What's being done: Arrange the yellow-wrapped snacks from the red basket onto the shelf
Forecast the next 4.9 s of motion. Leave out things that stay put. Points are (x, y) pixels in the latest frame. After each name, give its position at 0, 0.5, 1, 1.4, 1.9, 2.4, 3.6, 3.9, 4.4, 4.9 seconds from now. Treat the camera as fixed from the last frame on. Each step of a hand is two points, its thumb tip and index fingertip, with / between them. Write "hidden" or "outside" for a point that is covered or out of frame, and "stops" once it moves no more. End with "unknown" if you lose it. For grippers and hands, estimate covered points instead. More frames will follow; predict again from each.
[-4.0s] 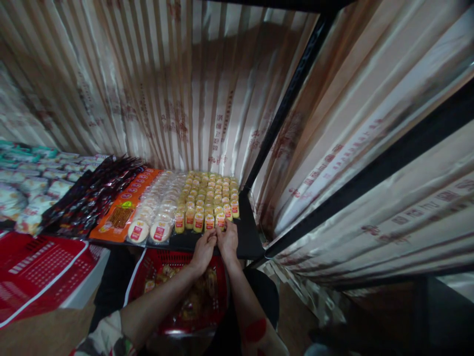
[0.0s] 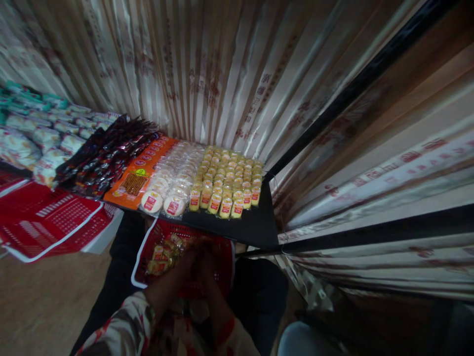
yellow-wrapped snack: hidden hidden (195, 253) (193, 256) (199, 257) (211, 253) (240, 251) (246, 249) (251, 227) (253, 218)

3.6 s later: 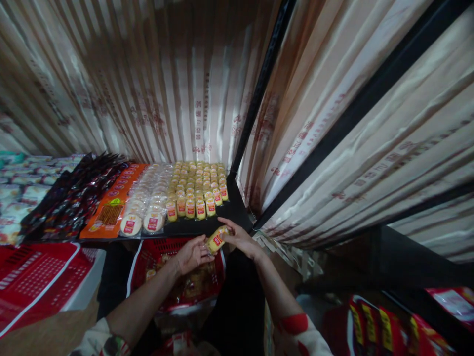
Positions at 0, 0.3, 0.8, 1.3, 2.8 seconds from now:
yellow-wrapped snack: (218, 239) (221, 236) (222, 217) (224, 210) (220, 203)
left hand: (207, 238)/(211, 241) (219, 242)/(220, 241) (224, 225)/(223, 223) (221, 224)/(223, 213) (219, 224)/(223, 212)
right hand: (220, 237)/(217, 220) (220, 231)/(218, 216) (224, 223)/(223, 216) (226, 213)/(227, 208) (223, 207)/(223, 202)

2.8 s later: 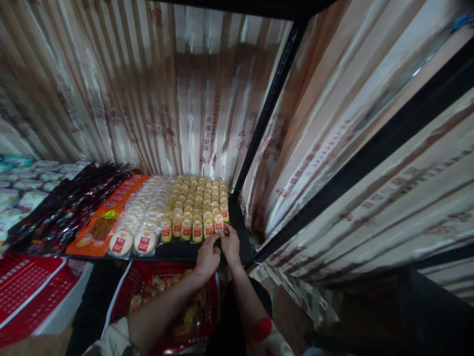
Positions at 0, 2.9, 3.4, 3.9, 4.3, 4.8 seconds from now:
yellow-wrapped snack: hidden hidden (177, 293) (180, 288) (190, 282) (208, 270)
right hand: (221, 230)/(222, 224) (191, 293)/(186, 288) (190, 286)/(184, 286) (191, 285)/(193, 277) (199, 277)/(199, 273) (212, 269)/(212, 264)

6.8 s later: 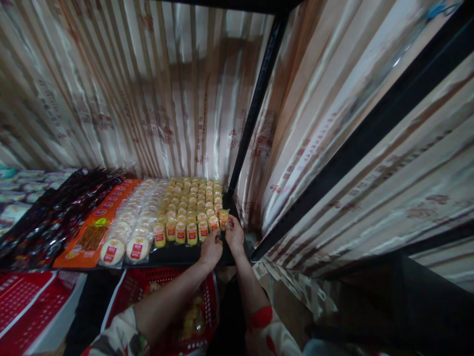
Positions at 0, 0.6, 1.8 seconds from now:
left hand: (218, 240)/(221, 230) (217, 240)/(221, 230) (204, 258)/(212, 253)
right hand: (227, 224)/(227, 216) (224, 224)/(223, 218) (214, 253)/(208, 245)

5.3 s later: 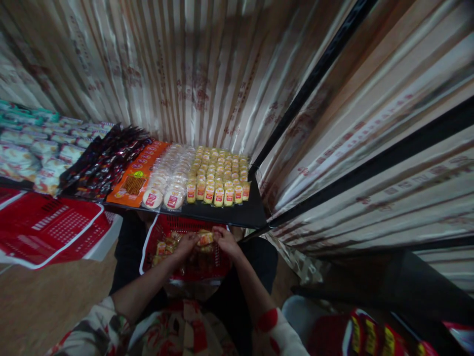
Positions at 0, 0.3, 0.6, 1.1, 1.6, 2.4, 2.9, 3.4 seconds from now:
yellow-wrapped snack: (205, 238) (209, 236) (214, 236) (210, 224) (203, 206) (200, 197) stops
left hand: (201, 234)/(199, 239) (205, 232)/(201, 237) (212, 237)/(207, 241) (209, 231)/(207, 230) (204, 211)/(201, 210) (195, 210)/(196, 204) stops
right hand: (212, 234)/(209, 230) (214, 233)/(213, 229) (219, 228)/(218, 224) (215, 217)/(214, 208) (205, 210)/(205, 204) (203, 202)/(204, 198) (205, 204)/(204, 200) (203, 208)/(200, 202)

